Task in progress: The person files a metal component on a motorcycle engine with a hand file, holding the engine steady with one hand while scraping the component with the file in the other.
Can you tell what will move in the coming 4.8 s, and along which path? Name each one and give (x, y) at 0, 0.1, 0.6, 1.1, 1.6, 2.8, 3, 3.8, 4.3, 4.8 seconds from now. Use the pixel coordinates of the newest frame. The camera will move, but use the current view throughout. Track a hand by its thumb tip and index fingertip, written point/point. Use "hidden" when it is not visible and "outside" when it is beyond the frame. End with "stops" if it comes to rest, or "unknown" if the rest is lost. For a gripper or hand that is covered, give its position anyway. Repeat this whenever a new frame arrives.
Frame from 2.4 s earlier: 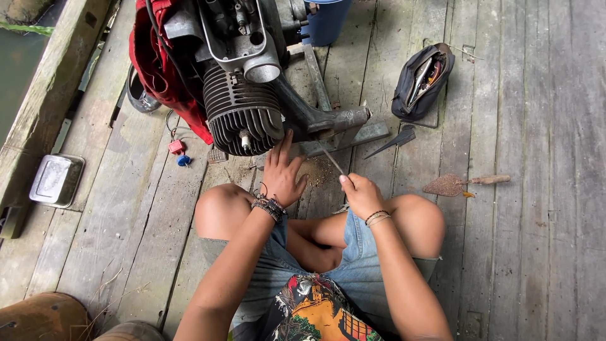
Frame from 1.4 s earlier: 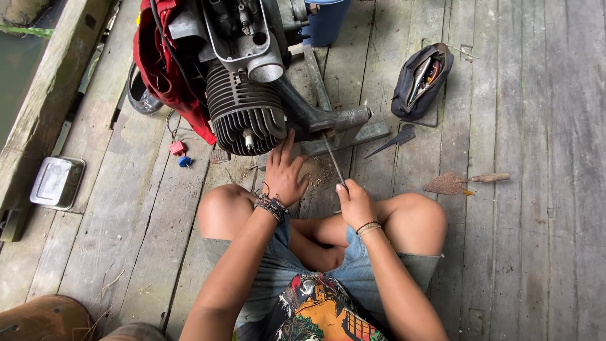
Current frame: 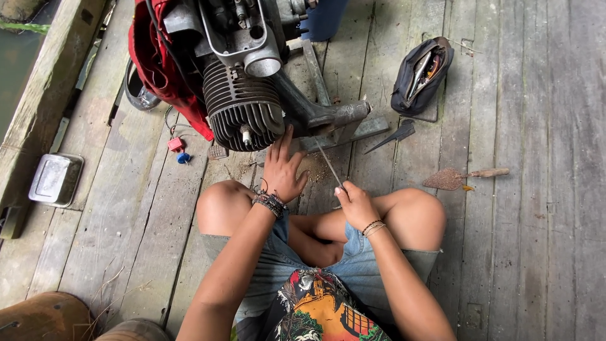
metal hand file: (330, 167) (337, 158) (335, 157) (327, 140) (320, 143) (328, 157) (323, 155) (320, 147) (319, 159) (317, 147)
right hand: (338, 190)/(340, 197) (345, 187)/(347, 196) (343, 176)/(346, 183) (330, 151)/(333, 156) (318, 147)/(320, 151) (333, 182)/(326, 189) (326, 168)/(323, 176) (322, 158)/(321, 169) (322, 179)/(317, 189) (322, 157)/(317, 166)

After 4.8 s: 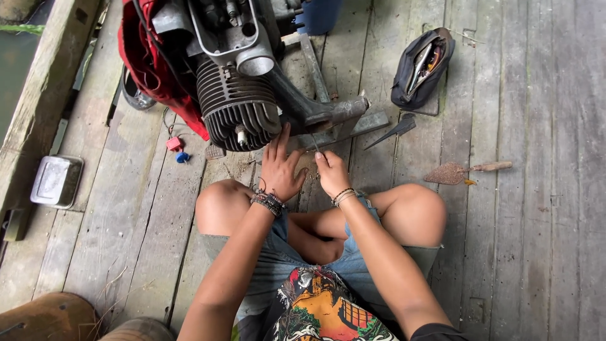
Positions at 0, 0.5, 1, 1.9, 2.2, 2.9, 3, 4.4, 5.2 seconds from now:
metal hand file: (314, 144) (319, 153) (327, 159) (336, 155) (322, 157) (325, 154) (327, 150) (334, 160) (325, 155)
right hand: (319, 154)/(315, 163) (324, 171)/(321, 180) (335, 178)/(333, 186) (346, 181)/(342, 187) (336, 179)/(328, 188) (336, 167)/(330, 178) (336, 163)/(331, 174) (345, 181)/(338, 188) (335, 171)/(327, 180)

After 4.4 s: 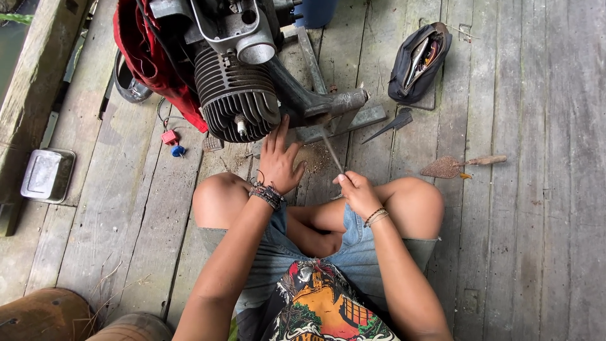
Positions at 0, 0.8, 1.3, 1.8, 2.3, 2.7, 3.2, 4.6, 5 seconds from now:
metal hand file: (332, 154) (324, 149) (328, 144) (333, 140) (334, 152) (334, 150) (333, 149) (329, 137) (313, 131)
right hand: (343, 176)/(336, 182) (333, 165)/(326, 174) (337, 154)/(330, 165) (344, 161)/(338, 170) (345, 170)/(339, 182) (344, 174)/(337, 183) (343, 176)/(337, 182) (334, 147)/(335, 157) (315, 138)/(310, 149)

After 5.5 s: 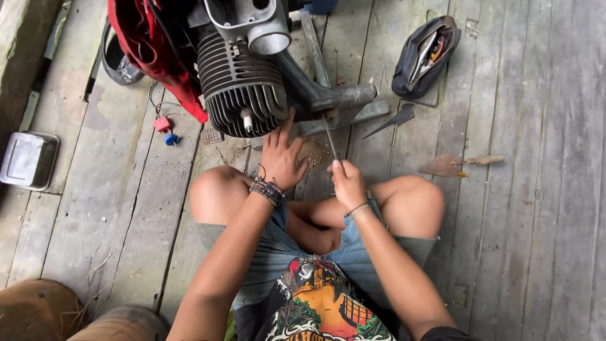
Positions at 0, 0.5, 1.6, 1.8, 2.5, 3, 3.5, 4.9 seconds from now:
metal hand file: (330, 139) (320, 135) (330, 144) (333, 150) (328, 144) (332, 152) (333, 152) (336, 145)
right hand: (337, 163)/(329, 171) (329, 151)/(319, 162) (346, 167)/(341, 180) (344, 173)/(346, 185) (332, 158)/(327, 170) (339, 172)/(330, 181) (341, 175)/(333, 182) (348, 156)/(340, 167)

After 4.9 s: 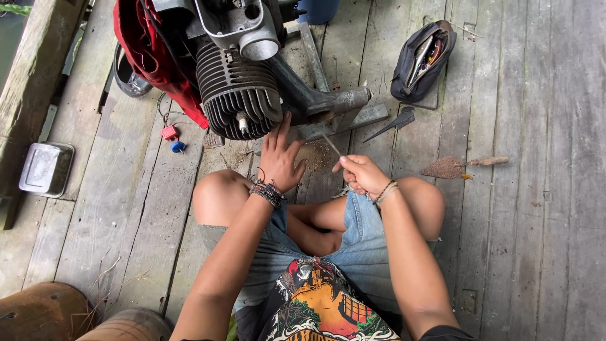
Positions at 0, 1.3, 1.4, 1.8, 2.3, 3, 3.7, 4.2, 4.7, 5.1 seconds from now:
metal hand file: (332, 146) (328, 138) (337, 136) (337, 136) (339, 138) (341, 141) (343, 138) (346, 138) (342, 137) (340, 136)
right hand: (344, 157)/(337, 168) (349, 161)/(342, 171) (355, 158)/(345, 166) (352, 163)/(343, 171) (351, 168)/(342, 178) (350, 170)/(349, 179) (353, 170)/(353, 174) (355, 169)/(355, 174) (351, 167)/(349, 175) (349, 168)/(345, 175)

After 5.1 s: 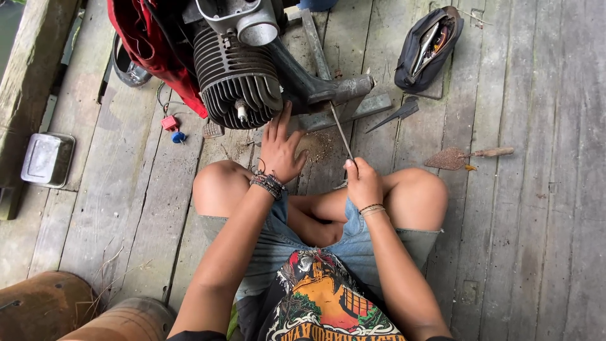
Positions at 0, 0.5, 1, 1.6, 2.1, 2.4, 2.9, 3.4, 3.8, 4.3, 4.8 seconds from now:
metal hand file: (341, 131) (340, 131) (342, 135) (338, 139) (339, 137) (333, 142) (339, 136) stops
right hand: (350, 163)/(346, 170) (348, 163)/(345, 171) (350, 166)/(349, 175) (345, 169)/(340, 177) (344, 169)/(339, 178) (338, 171)/(335, 181) (343, 165)/(340, 175) (345, 165)/(342, 174) stops

